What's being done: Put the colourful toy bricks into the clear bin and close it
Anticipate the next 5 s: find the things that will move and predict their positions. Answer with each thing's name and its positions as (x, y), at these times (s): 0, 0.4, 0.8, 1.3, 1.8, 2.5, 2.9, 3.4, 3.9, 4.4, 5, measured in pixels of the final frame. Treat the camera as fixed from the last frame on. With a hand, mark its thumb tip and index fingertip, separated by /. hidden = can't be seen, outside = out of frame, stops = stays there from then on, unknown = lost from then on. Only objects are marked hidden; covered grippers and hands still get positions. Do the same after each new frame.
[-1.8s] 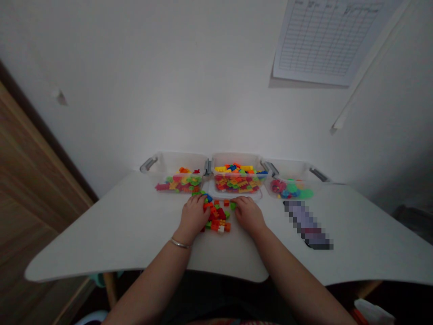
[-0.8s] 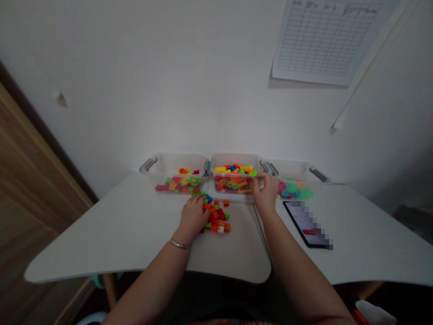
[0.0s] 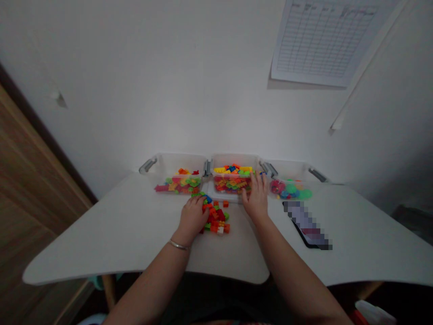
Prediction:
small orange brick: (225, 204) (225, 204) (225, 204) (229, 207) (231, 207) (259, 172) (254, 172) hidden hidden hidden hidden
light green brick: (227, 217) (227, 217) (227, 217) (227, 217) (227, 217) (227, 217) (227, 217) (227, 217) (229, 214) (231, 212) (241, 201)
right hand: (244, 189)/(248, 174) (231, 206)/(223, 198) (230, 209)/(221, 203) (229, 207)/(230, 207) (232, 208)/(230, 206) (260, 177)/(259, 174) (257, 178)/(255, 170) (234, 201)/(229, 197) (227, 215)/(220, 213) (234, 214)/(228, 207) (241, 205)/(240, 200)

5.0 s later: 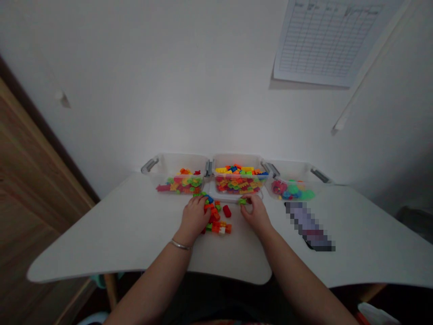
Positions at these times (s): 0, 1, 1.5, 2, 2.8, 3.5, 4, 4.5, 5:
light green brick: (242, 201) (246, 170) (246, 170) (246, 170) (246, 170) hidden hidden hidden hidden
dark red brick: (227, 211) (227, 211) (227, 211) (226, 211) (254, 176) (248, 169) stops
small green brick: (219, 208) (219, 208) (219, 208) (219, 208) (219, 208) (219, 208) (219, 208) (226, 208) (229, 210)
right hand: (243, 205)/(242, 200) (246, 184)/(244, 174) (238, 201)/(236, 187) (229, 217)/(224, 207) (251, 182)/(254, 181) (245, 185)/(249, 171) (231, 209)/(222, 205) (234, 211)/(223, 208) (234, 215)/(223, 206)

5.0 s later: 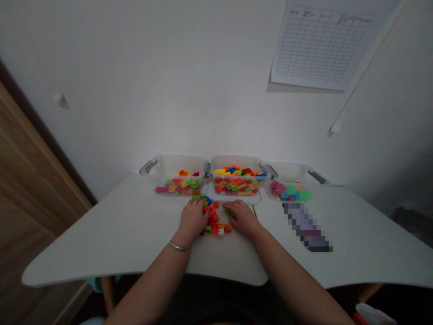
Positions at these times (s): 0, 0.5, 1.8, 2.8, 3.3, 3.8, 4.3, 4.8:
small green brick: (228, 211) (237, 192) hidden hidden hidden hidden hidden hidden
small orange brick: (216, 205) (216, 205) (216, 205) (226, 210) (245, 179) (238, 169) hidden hidden
right hand: (233, 216)/(222, 207) (237, 198)/(236, 198) (227, 211)/(216, 203) (230, 213)/(226, 212) (246, 183)/(246, 184) (241, 179)/(238, 175) (234, 199)/(228, 199) (226, 229)/(224, 219)

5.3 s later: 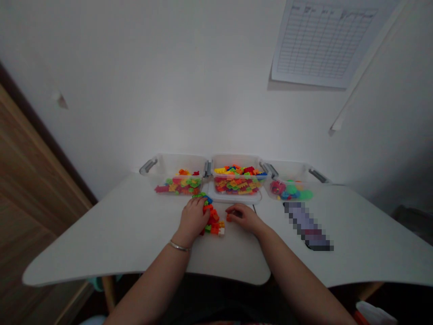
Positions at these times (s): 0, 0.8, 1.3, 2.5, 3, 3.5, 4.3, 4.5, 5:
rounded orange brick: (229, 216) (241, 192) (249, 171) hidden hidden hidden hidden hidden hidden
small white brick: (221, 231) (221, 231) (221, 231) (223, 226) (230, 214) (234, 209) (253, 171) (253, 172) (252, 174)
small yellow brick: (221, 225) (221, 225) (221, 225) hidden (226, 211) stops
right hand: (229, 217)/(225, 213) (239, 196)/(243, 198) (248, 174)/(248, 175) (223, 231)/(220, 222) (231, 217)/(227, 206) (237, 212)/(234, 206) (256, 175)/(255, 174) (251, 179)/(250, 174) (243, 192)/(240, 186)

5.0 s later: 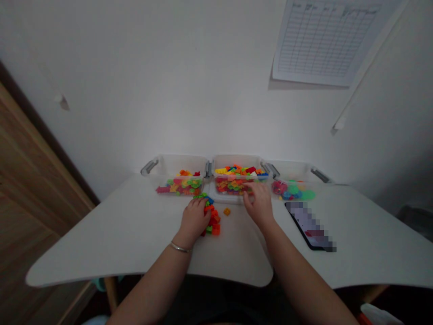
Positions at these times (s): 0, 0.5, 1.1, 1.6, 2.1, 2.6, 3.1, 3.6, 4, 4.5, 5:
small yellow brick: (227, 211) (227, 212) (229, 214) (242, 193) (235, 171) hidden hidden hidden hidden hidden hidden
bright orange brick: (216, 230) (216, 230) (216, 230) (216, 230) (216, 230) (216, 230) (214, 232) (218, 230) (226, 221) (235, 201) (251, 166)
right hand: (244, 193)/(241, 186) (230, 218)/(223, 210) (231, 216)/(225, 213) (243, 198)/(243, 199) (237, 179)/(232, 173) (231, 196)/(227, 178) (219, 232)/(212, 227) (219, 233)/(212, 228) (228, 225)/(221, 217) (237, 206)/(234, 198) (251, 169)/(254, 166)

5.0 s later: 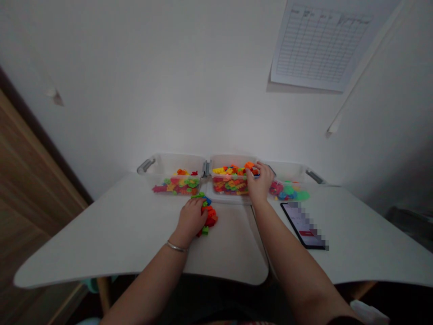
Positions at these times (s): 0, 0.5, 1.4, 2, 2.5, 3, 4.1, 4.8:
bright orange brick: (249, 166) (239, 170) stops
small orange brick: hidden (213, 219) (213, 218) (221, 215) (240, 187) (249, 174) hidden hidden
long red-orange brick: hidden hidden hidden (212, 214) (212, 214) (212, 214) (213, 215) (221, 214)
right hand: (248, 170)/(251, 167) (241, 182)/(242, 172) (217, 219)/(211, 213) (222, 216)/(220, 214) (238, 191)/(240, 186) (249, 173)/(250, 169) (221, 219)/(213, 210) (229, 214)/(224, 208)

